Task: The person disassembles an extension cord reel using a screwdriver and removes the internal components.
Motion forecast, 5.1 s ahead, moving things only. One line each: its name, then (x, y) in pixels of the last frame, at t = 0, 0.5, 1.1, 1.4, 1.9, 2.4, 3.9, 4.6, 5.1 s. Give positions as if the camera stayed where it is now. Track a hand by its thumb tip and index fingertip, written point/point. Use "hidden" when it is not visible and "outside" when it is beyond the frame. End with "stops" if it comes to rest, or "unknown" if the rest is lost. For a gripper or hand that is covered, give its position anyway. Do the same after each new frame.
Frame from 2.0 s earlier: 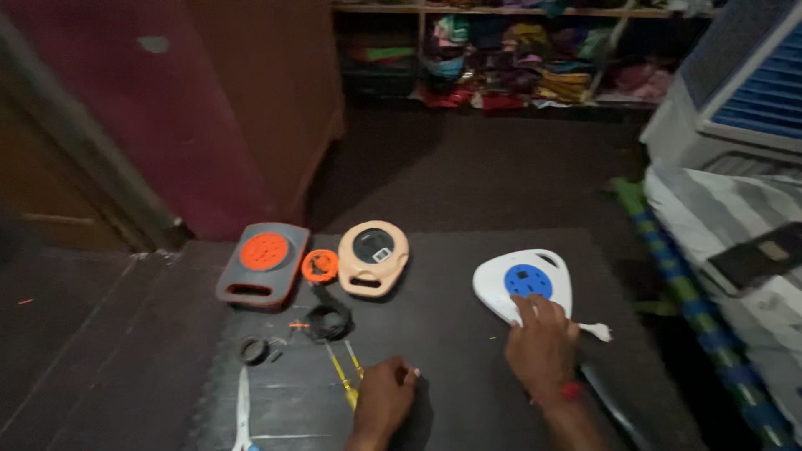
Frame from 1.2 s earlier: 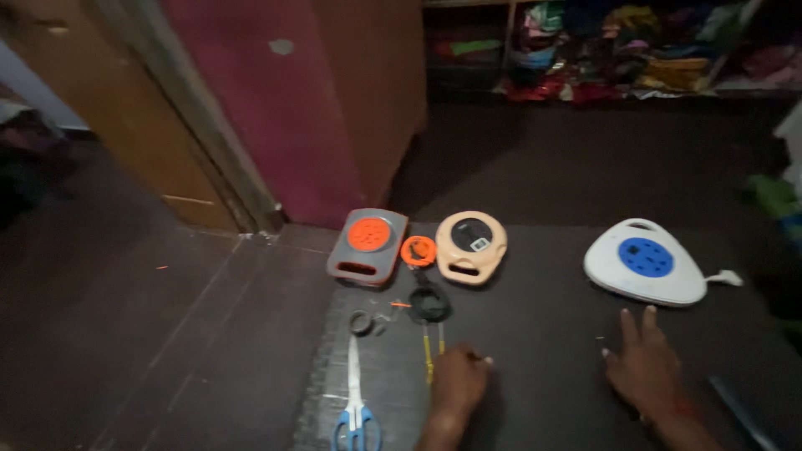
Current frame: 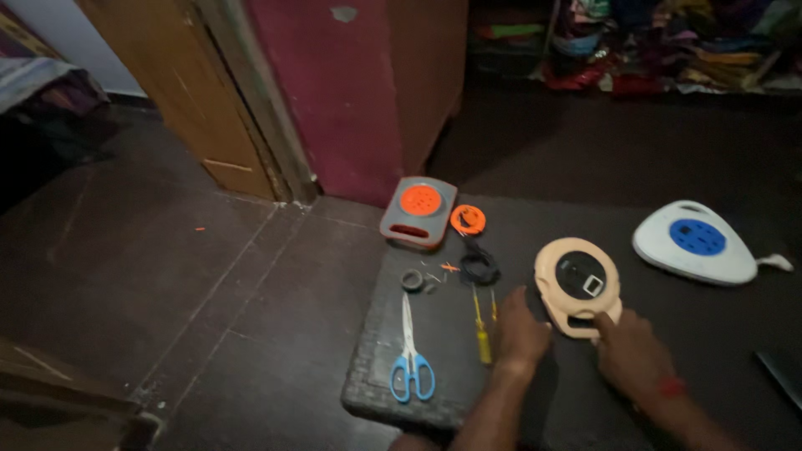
peach and black extension reel: (578, 286) (605, 374) (576, 375) (575, 374) (573, 371) (575, 368) (580, 381) (598, 337) (599, 342)
yellow screwdriver: (481, 332) (481, 332) (481, 317) (480, 309) (487, 310) (487, 313) (630, 294) (619, 294) (622, 295)
left hand: (547, 327)/(520, 288) (566, 329)/(546, 285) (487, 302)/(467, 286) (490, 314)/(471, 314) (505, 323)/(479, 318) (503, 329)/(475, 321) (568, 329)/(566, 312) (571, 332)/(564, 329) (574, 337)/(570, 337)
right hand: (593, 347)/(596, 327) (666, 325)/(663, 341) (602, 324)/(608, 313) (603, 322)/(603, 318) (618, 323)/(615, 319) (625, 315)/(621, 310) (632, 277)/(622, 283) (627, 284)/(630, 264) (628, 286)/(634, 264)

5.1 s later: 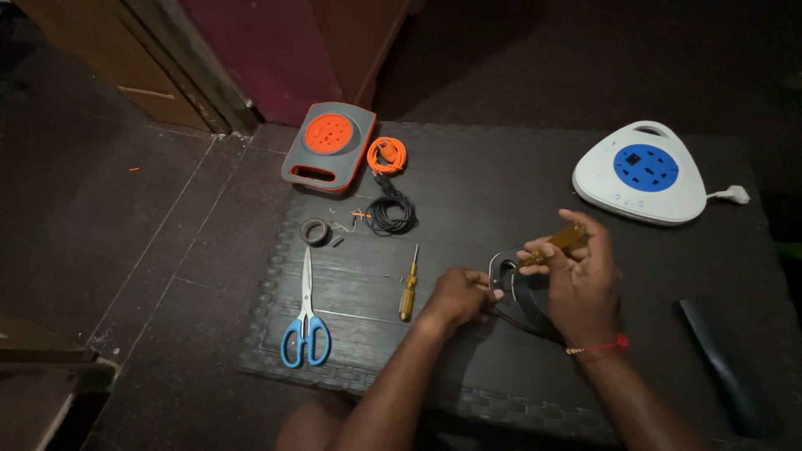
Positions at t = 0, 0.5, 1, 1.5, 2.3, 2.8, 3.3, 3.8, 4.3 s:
peach and black extension reel: (529, 297) (527, 295) (528, 296) (531, 297) (530, 298) (542, 310) (536, 310) (535, 306) (545, 310)
yellow screwdriver: (549, 248) (548, 249) (533, 254) (535, 253) (523, 266) (529, 287) (535, 300) (524, 283) (529, 261)
left hand: (501, 292)/(500, 290) (503, 301)/(496, 295) (507, 306)/(497, 302) (506, 306)/(498, 300) (509, 306)/(499, 301) (514, 300)/(506, 308) (516, 314)/(493, 311) (505, 317)/(487, 296) (503, 309)/(501, 291)
right hand: (549, 240)/(562, 211) (538, 245)/(559, 227) (529, 244)/(536, 226) (545, 235)/(528, 217) (527, 246)/(524, 230) (540, 274)/(540, 246) (544, 283)/(535, 257) (534, 259)/(521, 240) (529, 245)/(523, 224)

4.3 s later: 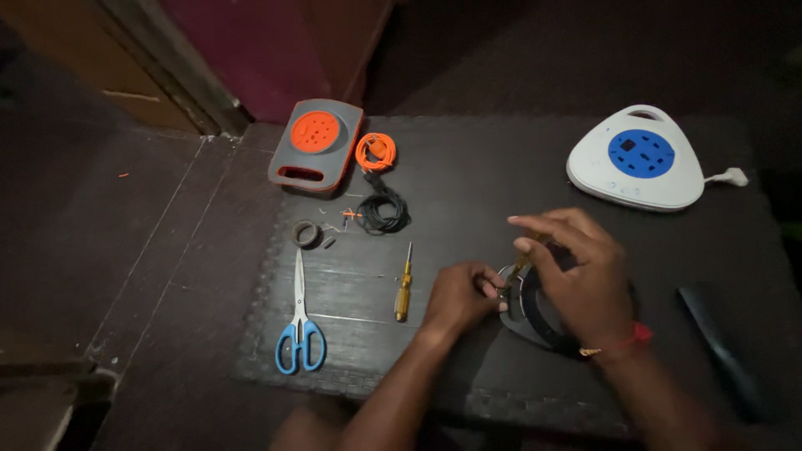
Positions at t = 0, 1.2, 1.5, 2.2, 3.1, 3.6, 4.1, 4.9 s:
yellow screwdriver: (523, 259) (524, 264) (520, 264) (521, 255) (549, 264) (548, 267) (551, 272) (568, 283)
left hand: (500, 306)/(498, 288) (505, 308)/(498, 293) (505, 307)/(498, 292) (502, 300)/(498, 289) (490, 295)/(496, 288) (457, 266)/(464, 266) (433, 257)/(431, 256) (501, 283)/(491, 264)
right hand: (522, 243)/(515, 221) (525, 244)/(514, 227) (526, 250)/(509, 231) (531, 238)/(514, 225) (562, 223)/(552, 213) (556, 224)/(548, 214) (556, 228)/(549, 214) (581, 217)/(568, 208)

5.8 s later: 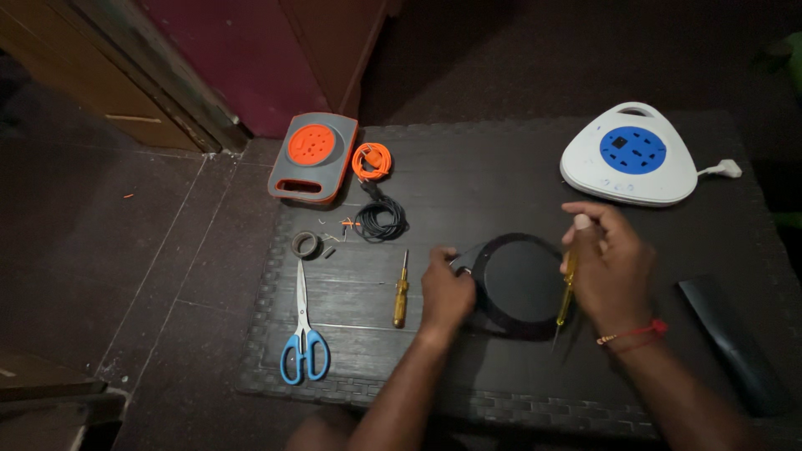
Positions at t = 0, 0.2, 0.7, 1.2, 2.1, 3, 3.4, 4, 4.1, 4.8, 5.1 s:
peach and black extension reel: (515, 286) (529, 289) (536, 299) (536, 299) (536, 299) (569, 289) (571, 293) (559, 281) (549, 287) (536, 285) (543, 294)
yellow screwdriver: (568, 288) (563, 285) (535, 269) (513, 280) hidden (407, 309) stops
amber screwdriver: (401, 296) (401, 296) (401, 296) (407, 295) (419, 294) (599, 225) (587, 243) (587, 240) (576, 235) (573, 236) (570, 225)
left hand: (464, 267)/(452, 245) (484, 264)/(479, 265) (468, 243)/(467, 243) (405, 261)/(397, 251) (407, 246)/(410, 235) (524, 299)/(507, 260) (524, 311)/(518, 269) (515, 266)/(518, 251) (519, 264)/(515, 244) (528, 273)/(515, 237) (505, 255)/(525, 246)
right hand: (577, 219)/(565, 210) (573, 220)/(560, 212) (541, 228)/(539, 208) (498, 249)/(495, 243) (427, 334)/(425, 324) (593, 215)/(585, 237) (585, 220)/(569, 242) (599, 203)/(574, 225) (585, 205)/(561, 226) (587, 205)/(554, 221) (564, 210)/(548, 213)

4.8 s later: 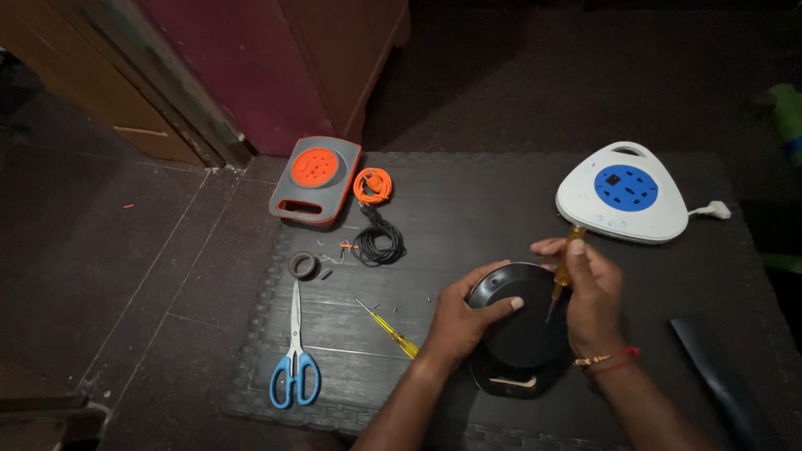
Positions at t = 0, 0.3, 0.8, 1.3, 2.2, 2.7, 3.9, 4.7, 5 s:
peach and black extension reel: (519, 324) (527, 333) (519, 322) (520, 323) (513, 328) (506, 328) (517, 328) (524, 349) (522, 338)
amber screwdriver: (564, 269) (561, 258) (541, 259) (537, 261) hidden hidden hidden (513, 284) (507, 286)
left hand: (519, 304)/(507, 266) (497, 284)/(517, 275) (497, 300)/(500, 271) (518, 314)/(503, 271) (520, 322)/(490, 301) (518, 319)/(491, 298) (513, 314)/(488, 291) (509, 302)/(501, 300) (505, 308)/(492, 302)
right hand: (578, 240)/(545, 254) (555, 244)/(540, 245) (533, 257)/(537, 231) (527, 262)/(532, 231) (486, 295)/(479, 268) (484, 285)/(479, 258) (483, 288)/(463, 272) (523, 260)/(506, 249) (517, 264)/(503, 253)

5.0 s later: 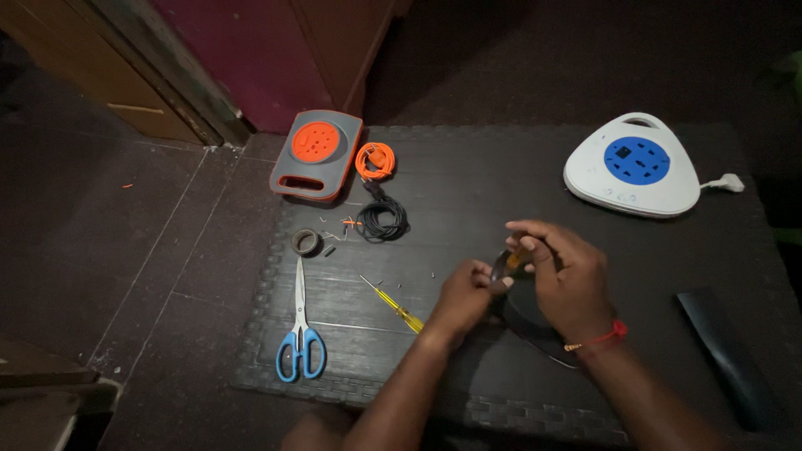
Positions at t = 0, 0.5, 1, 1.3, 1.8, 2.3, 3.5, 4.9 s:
peach and black extension reel: (531, 309) (531, 308) (536, 313) (537, 315) (535, 306) (525, 291) (522, 277) (527, 272)
left hand: (510, 283)/(496, 277) (513, 286)/(498, 281) (513, 284)/(498, 284) (521, 283)/(506, 277) (535, 301)/(530, 276) (530, 294)/(512, 260) (525, 291)/(504, 268) (534, 295)/(504, 265)
right hand: (524, 237)/(510, 225) (525, 236)/(510, 225) (520, 238)/(508, 228) (528, 233)/(516, 220) (527, 234)/(518, 215) (521, 243)/(511, 226) (499, 260)/(488, 241) (508, 268)/(497, 256)

